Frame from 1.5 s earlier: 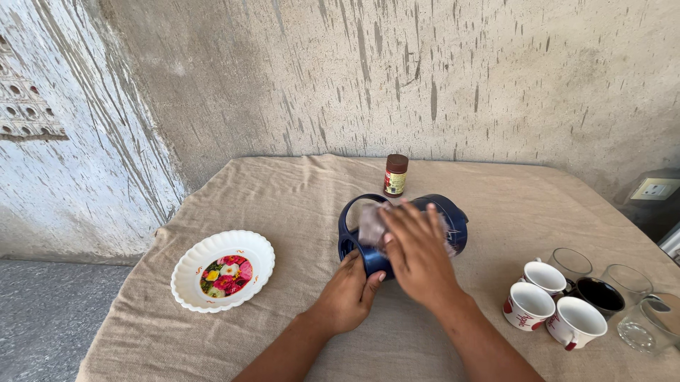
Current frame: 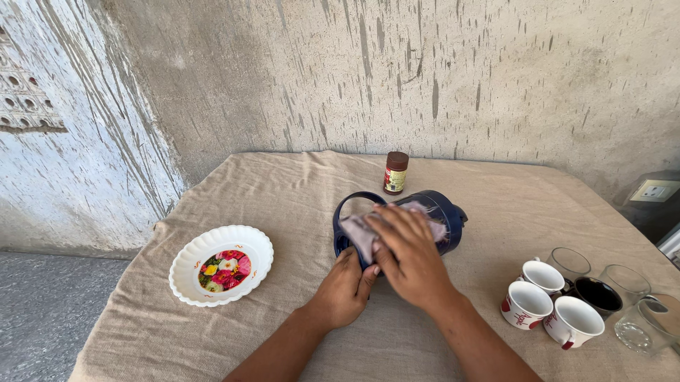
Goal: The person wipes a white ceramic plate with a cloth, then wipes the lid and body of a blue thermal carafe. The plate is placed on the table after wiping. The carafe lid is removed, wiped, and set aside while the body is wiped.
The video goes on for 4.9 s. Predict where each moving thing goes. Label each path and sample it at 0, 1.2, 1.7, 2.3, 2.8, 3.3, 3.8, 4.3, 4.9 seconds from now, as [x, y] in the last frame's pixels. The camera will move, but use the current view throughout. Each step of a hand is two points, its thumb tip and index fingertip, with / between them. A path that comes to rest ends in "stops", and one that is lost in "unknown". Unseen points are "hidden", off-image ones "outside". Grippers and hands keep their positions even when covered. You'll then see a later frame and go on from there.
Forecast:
blue thermal carafe body: [404, 228] [397, 229] [374, 226] [374, 223] [374, 221] [377, 222] [376, 225] [371, 231] [369, 224]
grayish-pink wiping cloth: [380, 230] [392, 221] [372, 224] [374, 220] [378, 219] [358, 235] [354, 235] [397, 211] [370, 218]
left hand: [377, 270]/[373, 261] [375, 262]/[371, 254] [340, 238]/[356, 239] [361, 281]/[364, 248] [368, 262]/[354, 247] [361, 269]/[357, 249] [354, 254]/[352, 234] [361, 248]/[350, 254] [349, 238]/[346, 245]
right hand: [375, 244]/[369, 219] [385, 233]/[381, 212] [366, 243]/[363, 213] [373, 240]/[364, 211] [376, 236]/[367, 209] [370, 248]/[347, 235] [357, 250]/[345, 231] [394, 222]/[390, 200] [365, 245]/[366, 208]

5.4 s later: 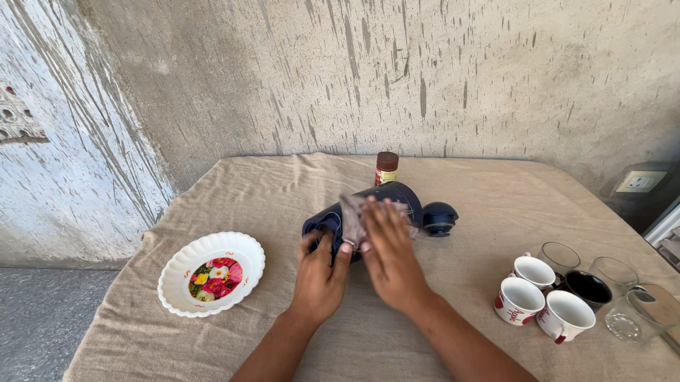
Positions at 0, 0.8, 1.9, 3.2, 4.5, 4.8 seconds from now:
blue thermal carafe body: [362, 221] [363, 224] [375, 242] [381, 238] stops
grayish-pink wiping cloth: [368, 216] [354, 227] [382, 223] [371, 221] [339, 243] [346, 237]
left hand: [348, 247]/[334, 232] [334, 238]/[337, 251] [343, 251]/[347, 273] [342, 262]/[352, 245] [326, 245]/[347, 246] [325, 245]/[342, 242]
right hand: [366, 243]/[366, 205] [354, 257]/[347, 222] [386, 233]/[377, 214] [371, 231]/[362, 210] [340, 257]/[331, 245] [348, 246]/[344, 229]

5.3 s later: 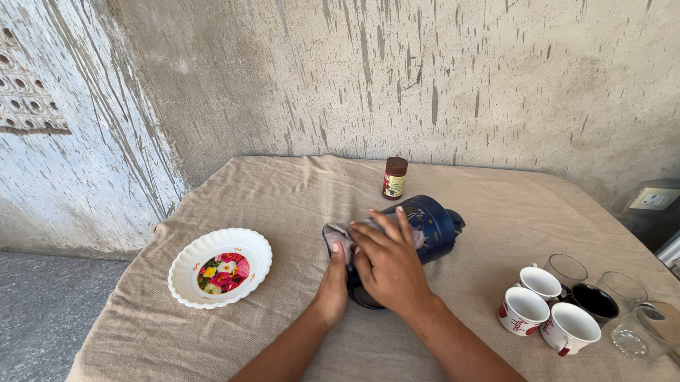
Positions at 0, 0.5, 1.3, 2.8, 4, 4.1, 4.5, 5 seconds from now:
blue thermal carafe body: [395, 240] [386, 243] [377, 232] [368, 231] [368, 232] [371, 233] [372, 230] [374, 224]
grayish-pink wiping cloth: [356, 237] [399, 213] [379, 215] [401, 203] [375, 214] [394, 206] [378, 224] [355, 229]
left hand: [333, 241]/[355, 238] [325, 238]/[349, 236] [365, 259]/[365, 253] [347, 259]/[354, 242] [329, 235]/[343, 245] [337, 240]/[347, 249] [332, 236]/[350, 249] [341, 242]/[349, 248]
right hand: [358, 247]/[352, 231] [399, 221]/[397, 203] [384, 231]/[388, 200] [412, 230]/[421, 195] [372, 241]/[386, 206] [391, 224]/[400, 197] [364, 254]/[381, 217] [356, 260]/[362, 224]

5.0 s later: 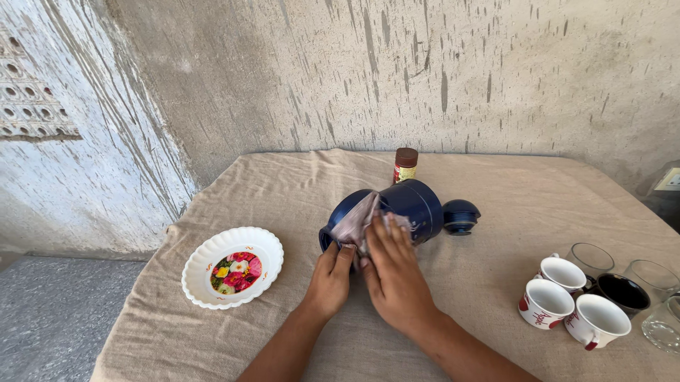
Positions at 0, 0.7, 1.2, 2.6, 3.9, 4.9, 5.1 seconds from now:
blue thermal carafe body: [382, 221] [374, 222] [370, 211] [382, 228] [377, 228] [375, 234] [380, 238]
grayish-pink wiping cloth: [363, 226] [364, 221] [354, 224] [409, 197] [403, 197] [387, 209] [411, 203]
left hand: [350, 240]/[358, 245] [328, 231]/[352, 240] [355, 245]/[350, 250] [382, 274]/[366, 242] [397, 285]/[362, 243] [352, 239]/[350, 243] [353, 243]/[351, 244]
right hand: [365, 258]/[370, 221] [374, 245]/[369, 212] [362, 263]/[364, 222] [406, 219]/[422, 187] [412, 213]/[418, 184] [389, 225]/[392, 194] [421, 207]/[420, 193]

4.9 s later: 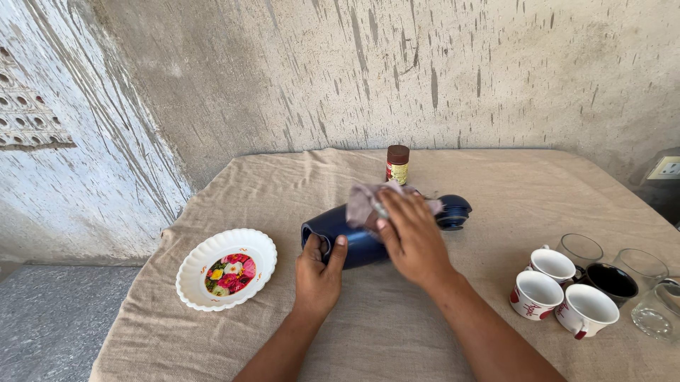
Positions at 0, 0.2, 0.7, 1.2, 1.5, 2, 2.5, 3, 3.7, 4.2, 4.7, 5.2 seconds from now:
blue thermal carafe body: [367, 231] [372, 234] [359, 230] [363, 226] [350, 213] [365, 223] [359, 223] [371, 230] [362, 218] [383, 219] [369, 219] [370, 226]
grayish-pink wiping cloth: [378, 206] [401, 199] [399, 190] [406, 174] [405, 181] [414, 176] [398, 183] [417, 171] [397, 187] [389, 192] [384, 190] [369, 202]
left hand: [344, 237]/[342, 241] [344, 240]/[344, 242] [296, 225]/[314, 238] [293, 227]/[310, 231] [280, 229]/[301, 232] [297, 226]/[314, 235] [292, 226]/[310, 236] [305, 224]/[323, 240] [309, 227]/[337, 228] [305, 230]/[341, 222] [322, 237]/[339, 226] [351, 244]/[354, 238]
right hand: [380, 222]/[383, 191] [411, 203]/[411, 189] [422, 216]/[422, 180] [439, 192]/[423, 169] [420, 210]/[415, 187] [417, 199]/[412, 176] [405, 201]/[398, 172] [424, 189]/[414, 200] [396, 214]/[398, 182] [385, 216]/[390, 181] [387, 216]/[389, 181] [380, 217]/[367, 199]

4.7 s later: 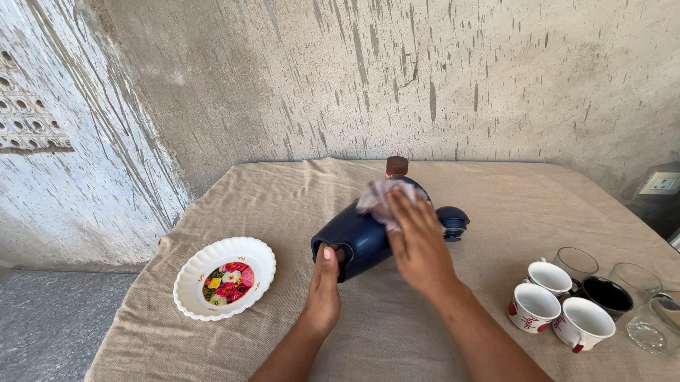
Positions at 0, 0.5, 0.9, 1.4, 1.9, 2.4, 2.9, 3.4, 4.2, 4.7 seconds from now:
grayish-pink wiping cloth: [386, 201] [371, 213] [364, 222] [374, 210] [395, 202] [401, 203] [382, 207] [357, 222] [358, 216] [337, 233]
left hand: [324, 247]/[340, 236] [354, 254]/[355, 248] [370, 275]/[355, 258] [364, 260]/[349, 246] [361, 256]/[355, 258] [351, 248]/[346, 257] [340, 249]/[343, 255] [359, 262]/[351, 259] [338, 252]/[344, 252] [341, 250]/[353, 259]
right hand: [389, 226]/[391, 192] [382, 227]/[369, 209] [385, 244]/[364, 219] [384, 235]/[377, 206] [400, 224]/[400, 195] [407, 220]/[404, 195] [387, 228]/[385, 199] [361, 253]/[354, 222] [370, 245]/[371, 209] [355, 268]/[343, 233]

